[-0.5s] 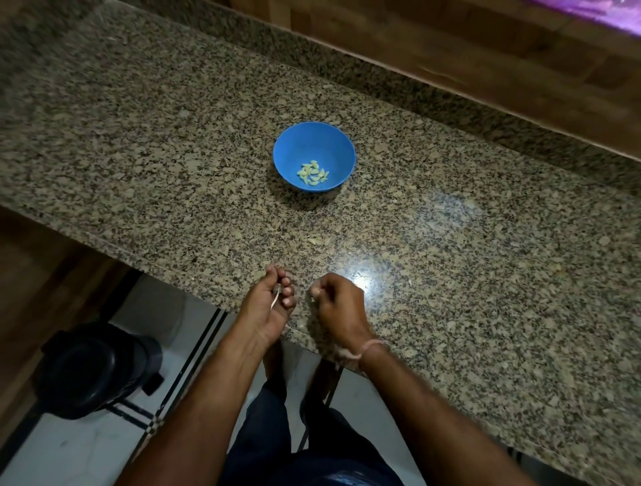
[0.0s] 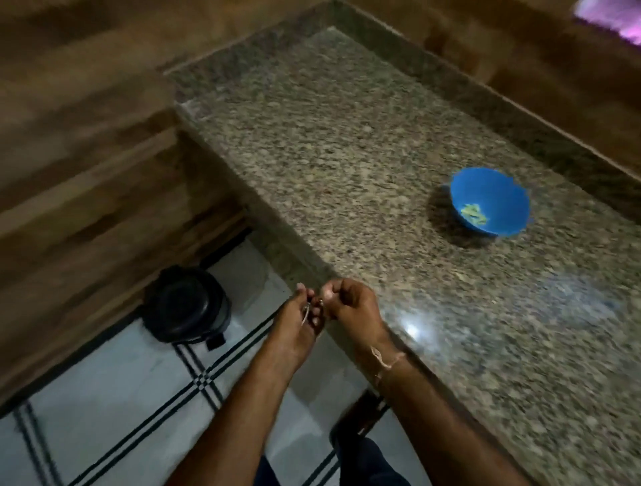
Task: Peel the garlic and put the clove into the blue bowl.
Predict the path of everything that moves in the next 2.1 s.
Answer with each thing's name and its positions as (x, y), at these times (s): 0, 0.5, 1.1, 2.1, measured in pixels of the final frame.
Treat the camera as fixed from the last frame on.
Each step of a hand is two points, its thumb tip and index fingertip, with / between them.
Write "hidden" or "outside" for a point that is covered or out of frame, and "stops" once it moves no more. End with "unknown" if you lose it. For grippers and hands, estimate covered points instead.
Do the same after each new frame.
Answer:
garlic peels with thin white stem: (306, 314) (109, 346) (152, 333) hidden
small pinch of garlic skin: (322, 301) (118, 330) (167, 314) hidden
left hand: (305, 287)/(314, 294) (106, 326)/(111, 330) (151, 326)/(153, 323) unknown
right hand: (324, 294)/(318, 299) (128, 327)/(117, 330) (170, 322)/(165, 318) (147, 275)/(143, 285)

